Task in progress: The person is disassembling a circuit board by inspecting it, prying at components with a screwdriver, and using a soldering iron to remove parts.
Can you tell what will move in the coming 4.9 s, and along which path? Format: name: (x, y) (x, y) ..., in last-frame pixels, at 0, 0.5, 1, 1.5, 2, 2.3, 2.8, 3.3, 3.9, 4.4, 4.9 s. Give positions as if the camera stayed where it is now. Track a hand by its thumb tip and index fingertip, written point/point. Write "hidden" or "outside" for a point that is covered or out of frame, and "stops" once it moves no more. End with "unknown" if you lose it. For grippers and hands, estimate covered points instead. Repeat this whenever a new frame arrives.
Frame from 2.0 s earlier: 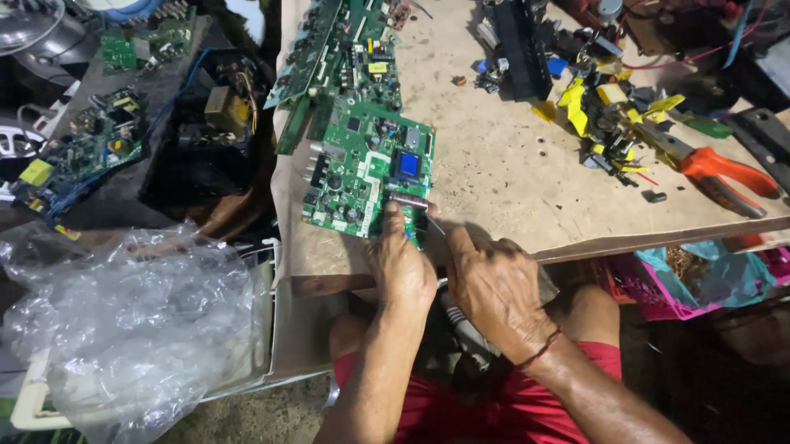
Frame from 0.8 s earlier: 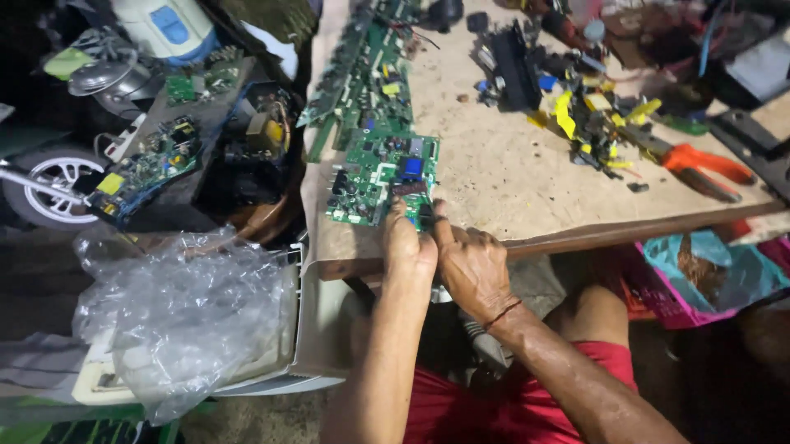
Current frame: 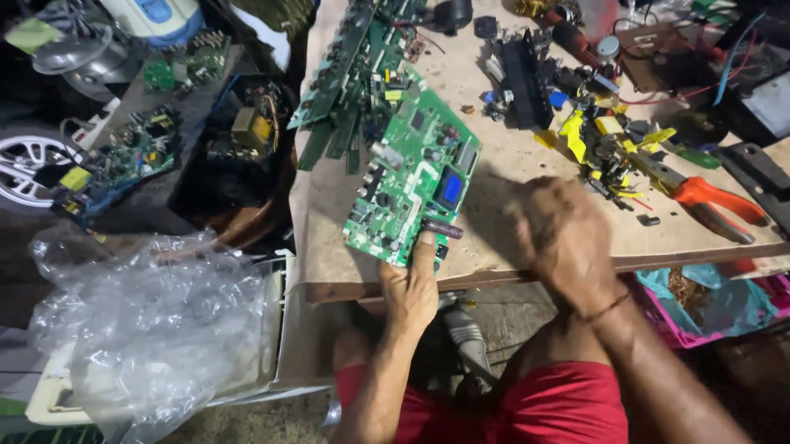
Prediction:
large green circuit board: (413, 173) (445, 178) (473, 183) (525, 207) (506, 221) (513, 223) (510, 202) (489, 202) (479, 195) (446, 196) (449, 198)
left hand: (430, 234)/(419, 216) (446, 249)/(437, 228) (457, 246)/(453, 241) (471, 239)/(488, 212) (459, 238)/(471, 223) (462, 242)/(472, 228) (444, 230)/(449, 218) (405, 249)/(368, 227) (380, 197)/(413, 169) (377, 186)/(397, 169) (387, 180)/(401, 167)
right hand: (512, 217)/(521, 210) (464, 254)/(467, 233) (491, 260)/(489, 242) (626, 232)/(561, 208) (555, 249)/(536, 232) (560, 249)/(541, 225) (564, 176)/(542, 208) (560, 231)/(531, 220) (528, 255)/(514, 218) (585, 284)/(575, 252) outside

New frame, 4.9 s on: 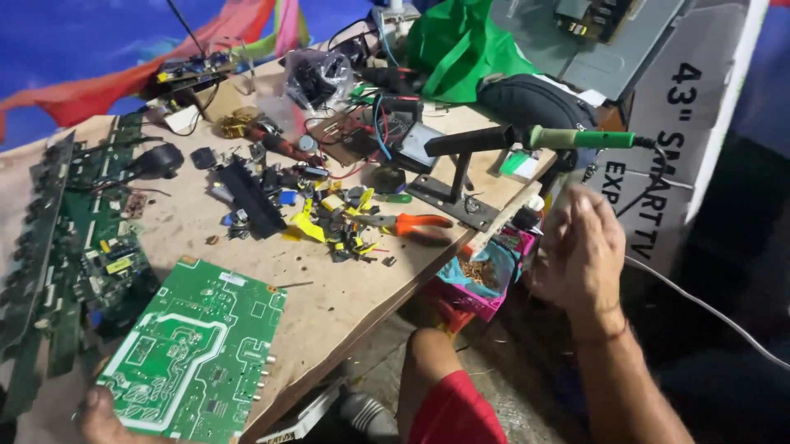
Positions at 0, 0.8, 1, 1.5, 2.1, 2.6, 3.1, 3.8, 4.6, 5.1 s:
large green circuit board: (195, 354) (186, 354) (186, 352) (184, 354) (213, 348) (198, 353) (192, 351) (195, 354) stops
green-handled soldering iron: (549, 138) (512, 208) (503, 225) (403, 171) (381, 299) (337, 388) (318, 403) (289, 411) (288, 410) (282, 417)
left hand: (98, 388)/(115, 361) (63, 398)/(141, 328) (62, 400)/(142, 333) (60, 410)/(140, 355) (77, 409)/(150, 334) (54, 418)/(130, 344) (65, 412)/(120, 354) stops

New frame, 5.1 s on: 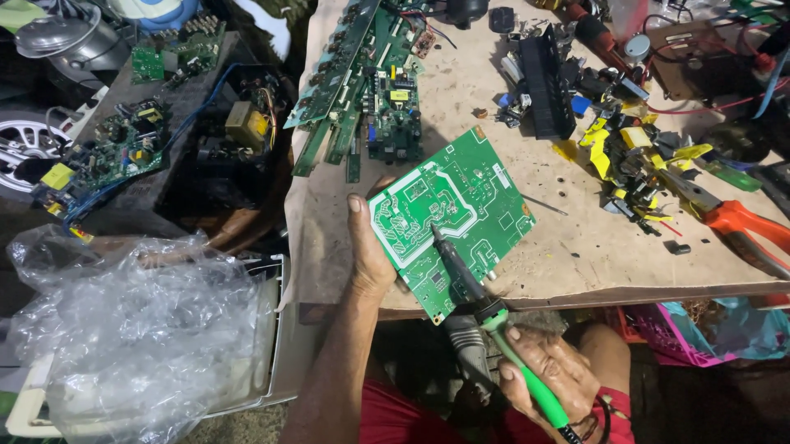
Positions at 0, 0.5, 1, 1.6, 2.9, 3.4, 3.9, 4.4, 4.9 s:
right hand: (507, 359)/(513, 338) (500, 359)/(504, 339) (505, 356)/(511, 333) (500, 360)/(504, 339) (501, 364)/(506, 338) (501, 362)/(505, 336) (525, 346)/(525, 323) (530, 345)/(528, 320) (498, 353)/(503, 340)

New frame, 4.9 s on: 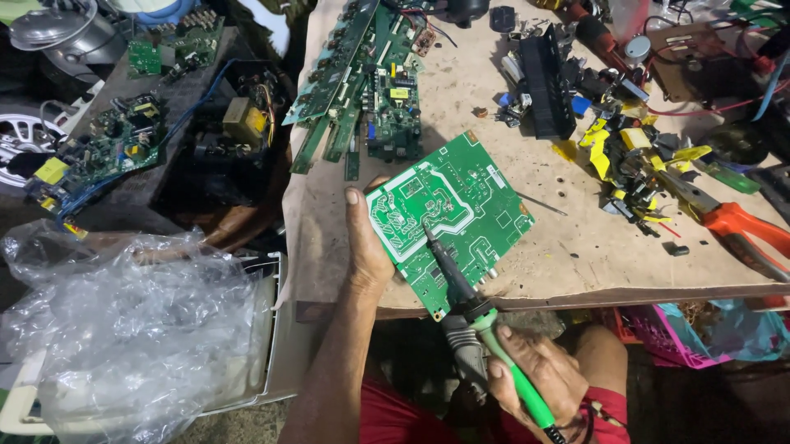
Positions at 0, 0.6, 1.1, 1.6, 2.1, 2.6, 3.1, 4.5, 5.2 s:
green-handled soldering iron: (486, 329) (498, 325) (515, 320) (527, 309) (543, 322) (533, 330) (508, 330) (494, 319) (488, 323)
left hand: (350, 197)/(391, 183) (350, 194)/(392, 178) (386, 216)/(401, 210) (407, 219)/(424, 181) (409, 211)/(420, 175) (381, 200)/(405, 196) (344, 201)/(387, 182) (352, 197)/(408, 175) (352, 195)/(406, 175)
right hand: (497, 352)/(503, 339) (514, 341)/(516, 322) (531, 340)/(534, 317) (573, 369)/(557, 312) (566, 353)/(560, 318) (549, 358)/(554, 330) (524, 365)/(523, 333) (508, 348)/(512, 319) (498, 350)/(505, 323)

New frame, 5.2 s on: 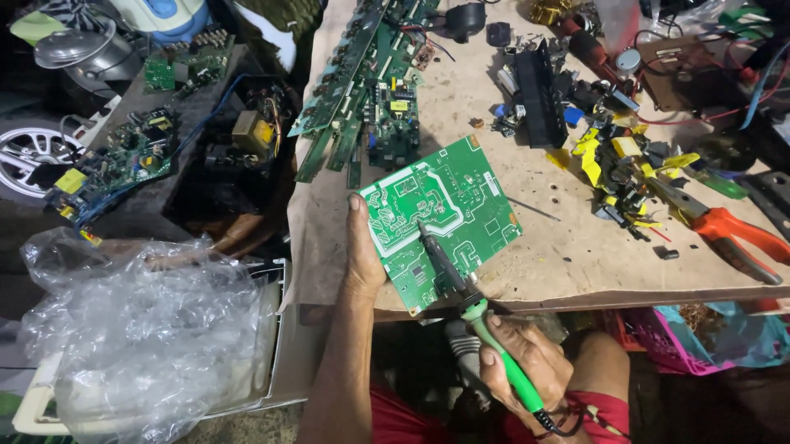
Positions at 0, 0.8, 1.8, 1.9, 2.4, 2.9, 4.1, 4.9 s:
green-handled soldering iron: (478, 321) (472, 321) (475, 327) (476, 324) (475, 325) (476, 324) (498, 325) (515, 329)
left hand: (350, 200)/(402, 182) (352, 197)/(399, 181) (353, 199)/(402, 182) (354, 199)/(403, 183) (353, 200)/(405, 182) (354, 200)/(405, 185) (362, 203)/(403, 208) (393, 219)/(390, 208)
right hand: (487, 346)/(493, 321) (484, 345)/(489, 322) (486, 352)/(491, 324) (486, 352)/(491, 322) (486, 351)/(491, 325) (486, 353)/(490, 325) (510, 348)/(512, 327) (532, 339)/(527, 326)

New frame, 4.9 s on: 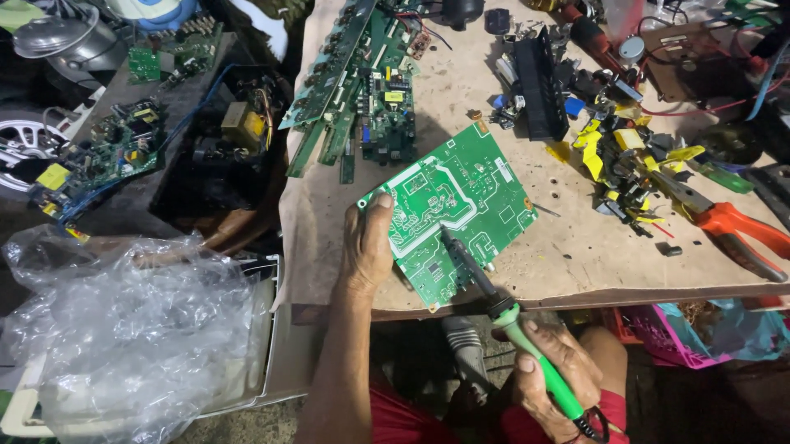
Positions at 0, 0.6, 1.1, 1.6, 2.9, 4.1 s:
green-handled soldering iron: (512, 327) (508, 324) (503, 323) (502, 322) (495, 323) (492, 315)
left hand: (388, 214)/(384, 202) (389, 201)/(385, 231) (391, 203)/(390, 232) (391, 205)/(388, 235) (388, 205)/(386, 231) (384, 201)/(386, 208)
right hand: (530, 337)/(525, 323) (521, 348)/(527, 325) (516, 350)/(521, 325) (514, 346)/(518, 324) (499, 348)/(504, 326) (499, 340)/(504, 315)

